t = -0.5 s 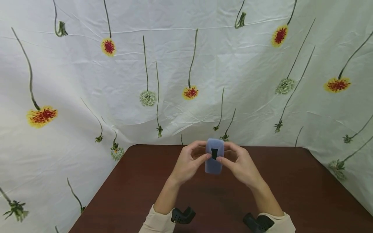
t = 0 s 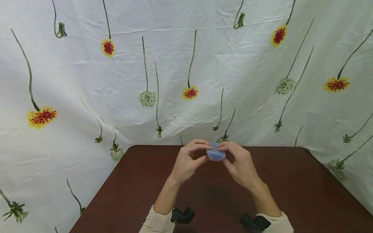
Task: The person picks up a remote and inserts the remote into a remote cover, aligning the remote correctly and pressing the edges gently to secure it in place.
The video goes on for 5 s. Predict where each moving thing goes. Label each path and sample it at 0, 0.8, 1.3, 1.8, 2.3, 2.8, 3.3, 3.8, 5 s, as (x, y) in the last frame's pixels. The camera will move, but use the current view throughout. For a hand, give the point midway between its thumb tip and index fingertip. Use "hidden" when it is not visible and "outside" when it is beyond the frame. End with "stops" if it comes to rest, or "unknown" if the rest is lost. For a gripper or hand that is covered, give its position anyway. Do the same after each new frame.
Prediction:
remote in translucent cover: (216, 152) (214, 149) (214, 148) (212, 149) (211, 147) (212, 145) (213, 145) (213, 148) (208, 169)
left hand: (204, 153) (203, 152) (197, 145) (201, 149) (200, 149) (201, 147) (202, 148) (203, 150) (199, 171)
right hand: (211, 154) (212, 154) (212, 154) (211, 157) (209, 149) (212, 147) (209, 148) (209, 149) (204, 168)

